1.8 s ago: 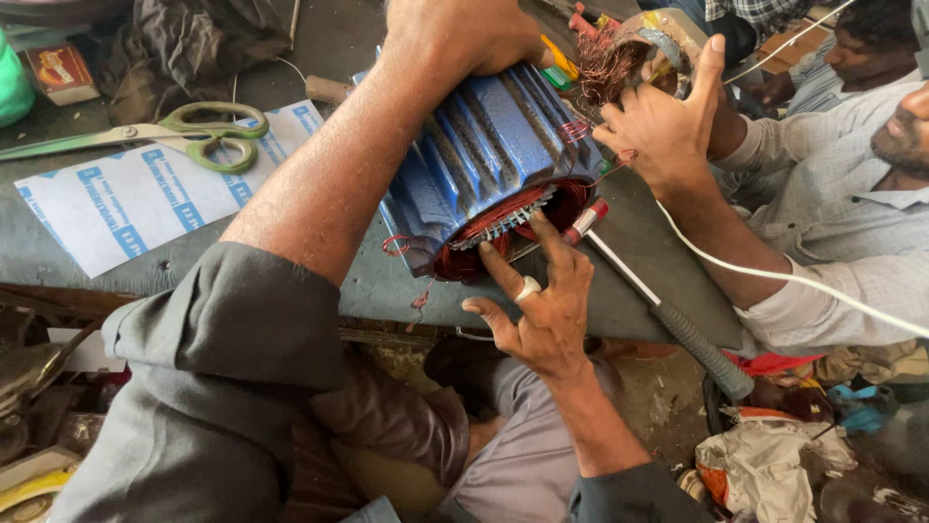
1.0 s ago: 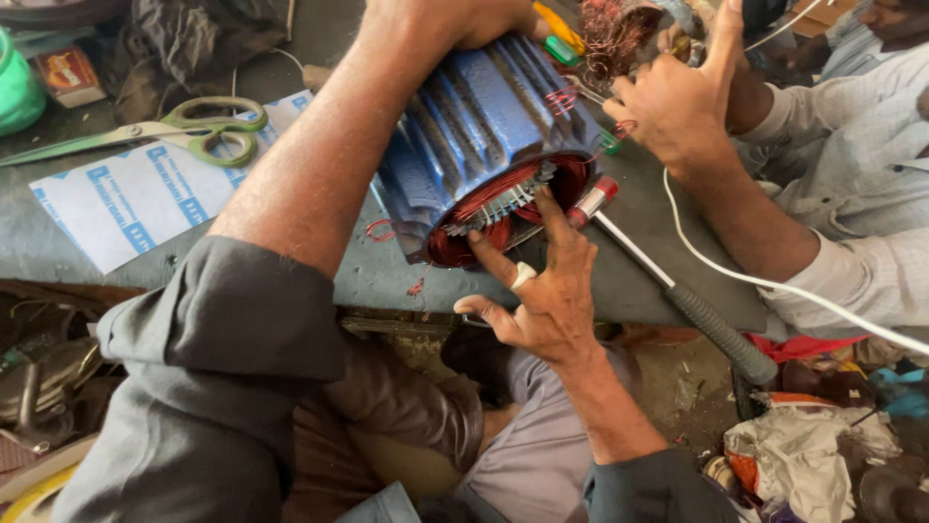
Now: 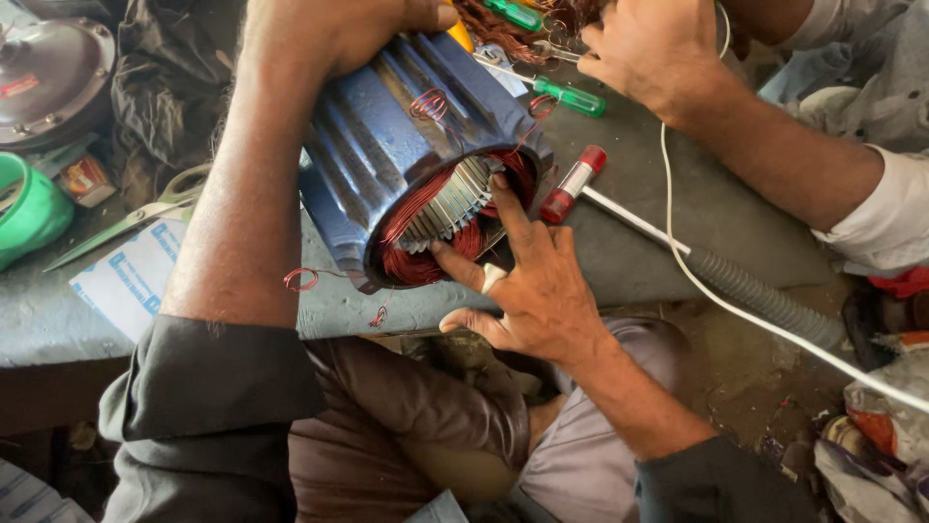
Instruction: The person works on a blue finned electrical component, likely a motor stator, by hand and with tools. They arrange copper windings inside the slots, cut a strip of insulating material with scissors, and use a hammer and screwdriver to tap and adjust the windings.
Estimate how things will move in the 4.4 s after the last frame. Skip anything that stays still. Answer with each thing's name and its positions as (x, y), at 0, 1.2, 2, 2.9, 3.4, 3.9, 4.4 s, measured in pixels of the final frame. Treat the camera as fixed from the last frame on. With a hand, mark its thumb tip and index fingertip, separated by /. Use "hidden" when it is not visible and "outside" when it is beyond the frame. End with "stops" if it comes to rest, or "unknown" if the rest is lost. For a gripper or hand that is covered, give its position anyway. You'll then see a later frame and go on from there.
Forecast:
blue finned motor stator: (421, 160) (434, 141) (410, 168) (385, 164) (363, 154) (343, 153) (364, 156)
long green-handled screwdriver: (537, 86) (537, 86) (537, 86) (649, 260) (563, 315) (548, 317) (531, 301)
left hand: (450, 10)/(405, 7) (443, 2)/outside (430, 14)/(378, 16) outside (398, 238)/(337, 101) (402, 241)/(333, 105) (398, 237)/(345, 105)
right hand: (446, 327)/(442, 250) (425, 312)/(419, 247) (564, 216)/(615, 155) (668, 299)/(656, 270) (573, 358)/(570, 296) (560, 342)/(550, 290) (547, 342)/(535, 278)

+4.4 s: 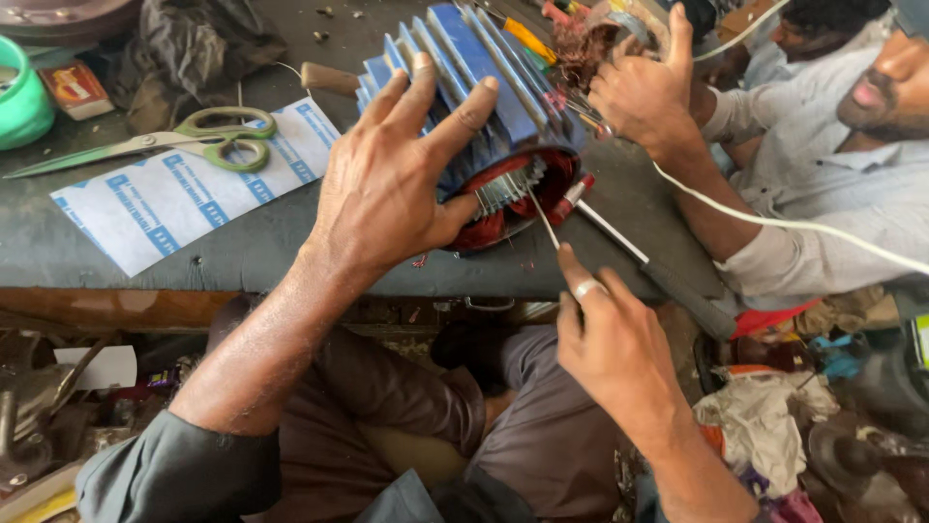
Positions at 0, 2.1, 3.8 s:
blue finned motor stator: (476, 123) (465, 146) (459, 157)
long green-handled screwdriver: (565, 261) (505, 307) (573, 289)
left hand: (471, 197)/(490, 80) (486, 28)/(446, 13) (442, 62)/(435, 63)
right hand: (568, 297)/(566, 246) (508, 330)/(499, 289) (503, 335)/(571, 275)

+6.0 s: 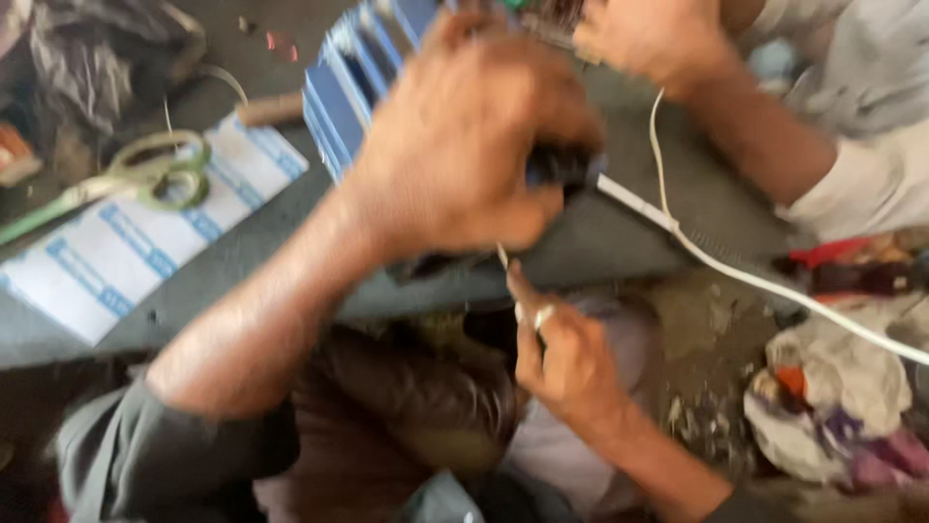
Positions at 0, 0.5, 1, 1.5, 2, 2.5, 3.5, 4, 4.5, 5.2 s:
blue finned motor stator: (436, 128) (448, 130) (417, 178) (375, 208) (396, 176) (398, 159) (462, 156) (407, 176) (332, 215) (369, 164)
long green-handled screwdriver: (517, 283) (522, 284) (529, 380) (481, 399) (461, 344) (496, 359) (659, 176) (637, 182) (624, 195) (620, 207)
red-headed hammer with grey grip: (674, 227) (674, 227) (674, 227) (674, 227) (674, 227) (674, 227) (714, 239) (726, 241) (745, 271) (745, 271)
left hand: (541, 189)/(586, 145) (544, 190)/(591, 141) (462, 255)/(454, 212) (394, 284)/(378, 250) (447, 257)/(421, 218) (445, 242)/(421, 193) (589, 195)/(572, 158) (455, 206)/(442, 188) (269, 265)/(252, 221) (312, 215)/(270, 153)
right hand: (521, 314)/(509, 273) (520, 308)/(512, 268) (527, 381)/(510, 335) (464, 364)/(446, 316) (460, 345)/(447, 305) (497, 357)/(484, 309) (657, 176)/(670, 151) (620, 183)/(621, 143) (557, 163)/(557, 130) (457, 66)/(464, 3)

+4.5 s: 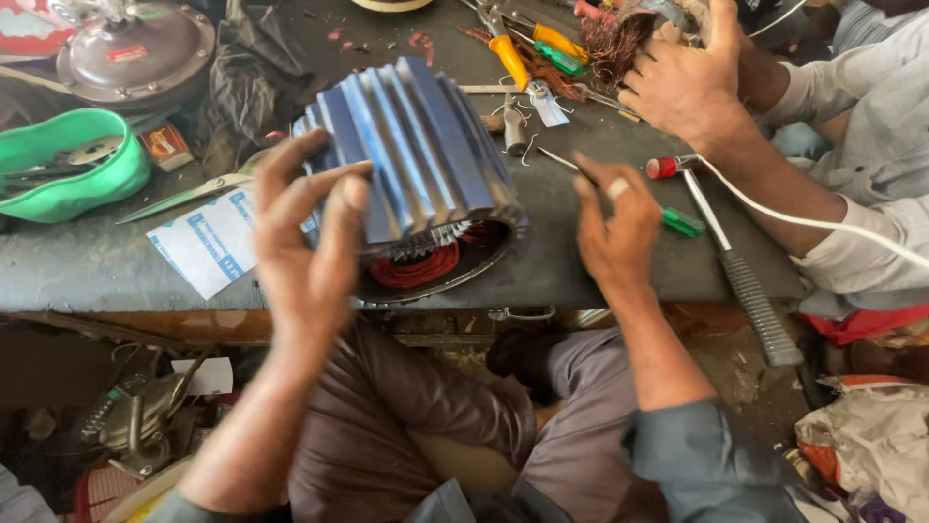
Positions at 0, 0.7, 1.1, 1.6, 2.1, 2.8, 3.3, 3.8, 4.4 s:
blue finned motor stator: (414, 177) (437, 165) (414, 161) (383, 141) (400, 146) (413, 148) (423, 147) (412, 142) (414, 144)
left hand: (370, 201)/(363, 175) (401, 177)/(379, 140) (291, 81)/(317, 77) (320, 161)/(328, 146) (271, 91)/(290, 86) (288, 94)/(329, 100) (310, 57)/(365, 72) (300, 64)/(336, 69) (302, 70)/(333, 71)
right hand: (580, 184)/(582, 159) (508, 106)/(519, 68) (486, 275)/(569, 209) (448, 215)/(533, 120) (377, 357)/(414, 246) (505, 225)/(525, 152) (520, 228)/(531, 171) (537, 203)/(544, 184) (579, 187)/(557, 166)

